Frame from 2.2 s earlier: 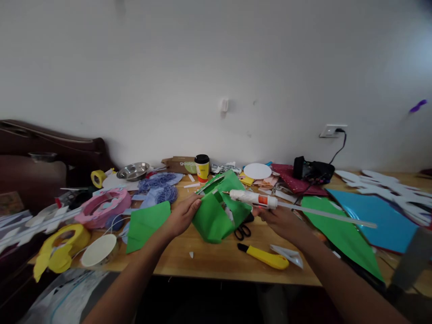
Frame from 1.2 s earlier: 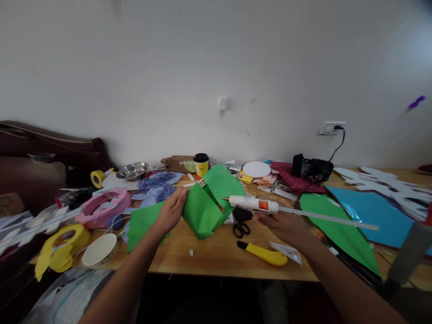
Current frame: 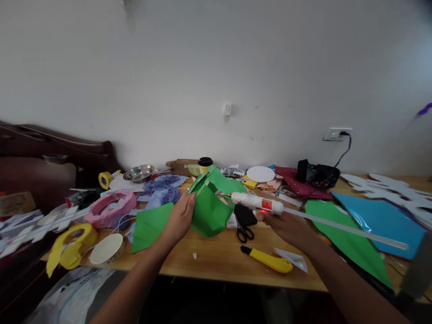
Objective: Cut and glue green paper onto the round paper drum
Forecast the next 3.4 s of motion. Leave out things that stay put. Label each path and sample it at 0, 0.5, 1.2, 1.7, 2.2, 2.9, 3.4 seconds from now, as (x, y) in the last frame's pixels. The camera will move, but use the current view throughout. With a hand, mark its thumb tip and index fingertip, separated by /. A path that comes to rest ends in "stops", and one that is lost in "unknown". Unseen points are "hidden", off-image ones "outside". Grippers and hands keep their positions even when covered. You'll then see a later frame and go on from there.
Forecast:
green paper-covered round drum: (214, 202) (220, 208) (219, 209) (217, 209) (217, 207) (196, 188) (173, 178)
white hot glue gun: (258, 203) (253, 201) (246, 198) (244, 201) (245, 202) (256, 210) (248, 193)
left hand: (195, 196)/(201, 199) (206, 201)/(211, 198) (206, 201)/(211, 201) (202, 201)/(208, 200) (198, 199)/(206, 200) (173, 188)/(180, 186) (196, 190)/(191, 182)

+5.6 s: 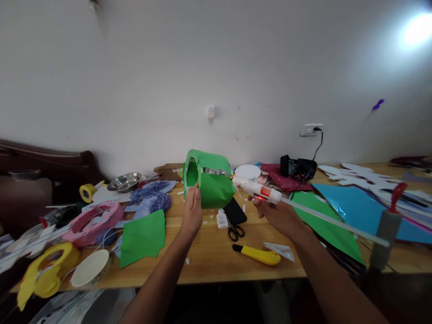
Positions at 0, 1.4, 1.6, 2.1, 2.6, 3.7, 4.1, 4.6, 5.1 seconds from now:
green paper-covered round drum: (208, 179) (210, 185) (208, 184) (204, 187) (206, 190) (194, 193) (190, 195) (193, 203) (193, 203)
white hot glue gun: hidden (239, 192) (235, 192) (240, 192) (242, 193) (241, 198) (238, 204) (256, 204) (270, 211)
left hand: (199, 188)/(201, 182) (197, 199)/(200, 190) (200, 199)/(202, 190) (193, 199)/(196, 192) (192, 202)/(194, 194) (181, 199)/(185, 193) (169, 197)/(175, 190) (177, 201)/(183, 196) (174, 206)/(181, 200)

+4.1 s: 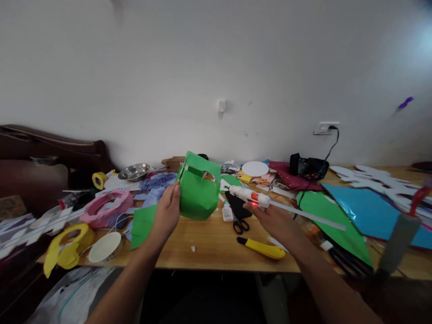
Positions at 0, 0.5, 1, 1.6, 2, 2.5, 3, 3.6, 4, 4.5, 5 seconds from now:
green paper-covered round drum: (199, 186) (201, 195) (200, 194) (197, 191) (196, 198) (193, 200) stops
white hot glue gun: (250, 196) (264, 199) (277, 207) (274, 219) stops
green paper strip: hidden hidden hidden hidden hidden hidden hidden hidden hidden (170, 270) (227, 269)
squarish green paper sheet: (144, 225) (144, 225) (144, 225) (144, 225) (144, 225) (144, 225) (150, 223) (148, 238) stops
left hand: (180, 186)/(184, 181) (186, 191)/(192, 187) (183, 196)/(189, 191) (179, 196)/(187, 189) (185, 202)/(190, 197) (184, 216)/(192, 207) (155, 243)/(157, 233) (162, 271)/(162, 248) (151, 268)/(158, 262) (162, 270)/(164, 266) (199, 204)/(204, 203)
right hand: (245, 201)/(247, 203) (264, 203)/(264, 211) (277, 213)/(280, 216) (289, 231)/(289, 227) (283, 234)/(278, 223) (244, 254)/(238, 250) (246, 275)/(234, 268) (216, 293)/(204, 291) (186, 283)/(176, 278) (176, 278)/(178, 252) (226, 234)/(230, 237)

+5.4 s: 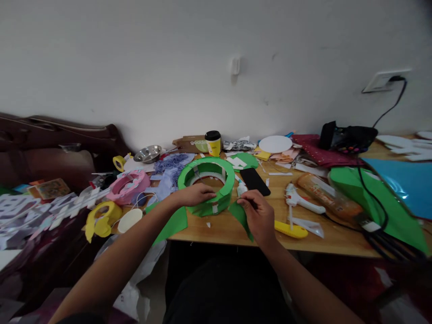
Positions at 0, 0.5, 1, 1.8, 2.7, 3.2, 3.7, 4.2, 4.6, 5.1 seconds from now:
green paper-covered round drum: (207, 184) (212, 182) (210, 183) (214, 183) (211, 182) (211, 182) (210, 182) (206, 187) (203, 192) (197, 194)
green paper strip: (240, 217) (234, 200) (225, 195) (230, 192) (226, 182) (234, 184) (230, 185) (218, 190) (209, 197) (202, 197)
left hand: (218, 195)/(217, 201) (217, 176)/(218, 185) (215, 180)/(221, 182) (213, 178)/(217, 177) (208, 176)/(214, 174) (209, 177)/(214, 174) (212, 180)/(214, 177) (192, 187)/(195, 184) (184, 197)/(188, 193) (177, 201)/(182, 196)
right hand: (240, 197)/(240, 201) (233, 184)/(235, 192) (223, 177)/(225, 182) (246, 189)/(242, 184) (219, 195)/(213, 188) (221, 195)/(212, 189) (218, 197)/(208, 185) (245, 186)/(246, 181) (235, 189)/(235, 192) (226, 187)/(228, 190)

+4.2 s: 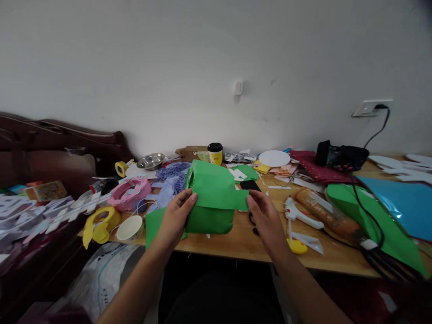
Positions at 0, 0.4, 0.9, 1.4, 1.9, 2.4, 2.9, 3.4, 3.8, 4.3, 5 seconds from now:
green paper-covered round drum: (210, 196) (207, 201) (201, 202) (200, 203) stops
green paper strip: (221, 200) (213, 206) (206, 206) stops
left hand: (198, 195)/(200, 193) (190, 204)/(193, 201) (183, 208)/(187, 203) (182, 208)/(187, 202) (177, 209)/(188, 205) (178, 209)/(188, 210) (177, 208)/(185, 201) (181, 207)/(187, 190) (183, 205)/(186, 187) (182, 206)/(187, 188) (181, 204)/(189, 198)
right hand: (247, 197)/(248, 193) (237, 200)/(237, 203) (229, 197)/(231, 201) (228, 197)/(230, 200) (228, 196)/(229, 199) (228, 196)/(230, 200) (226, 195)/(228, 197) stops

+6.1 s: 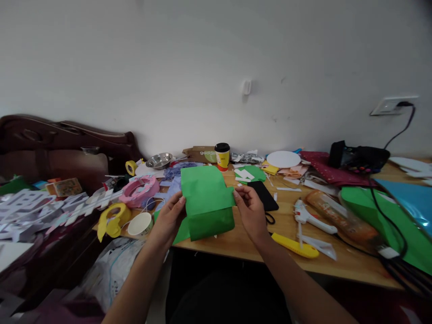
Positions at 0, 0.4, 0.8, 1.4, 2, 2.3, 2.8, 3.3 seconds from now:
green paper-covered round drum: (207, 202) (206, 200) (206, 202) (207, 204) (209, 207) (208, 207) (201, 205) (198, 205)
green paper strip: (210, 202) (208, 201) (207, 203) (218, 204) (226, 210) (216, 216) (208, 212) (206, 213)
left hand: (186, 197)/(191, 190) (189, 202)/(192, 192) (186, 201)/(193, 196) (194, 207)/(199, 200) (195, 213)/(203, 207) (195, 216)/(197, 203) (187, 210)/(190, 202) (187, 211)/(188, 205)
right hand: (234, 192)/(235, 190) (231, 193)/(232, 192) (229, 194)/(230, 193) (208, 242)/(211, 208) (202, 257)/(203, 224) (211, 249)/(221, 215) (209, 249)/(220, 211) (207, 250)/(216, 214)

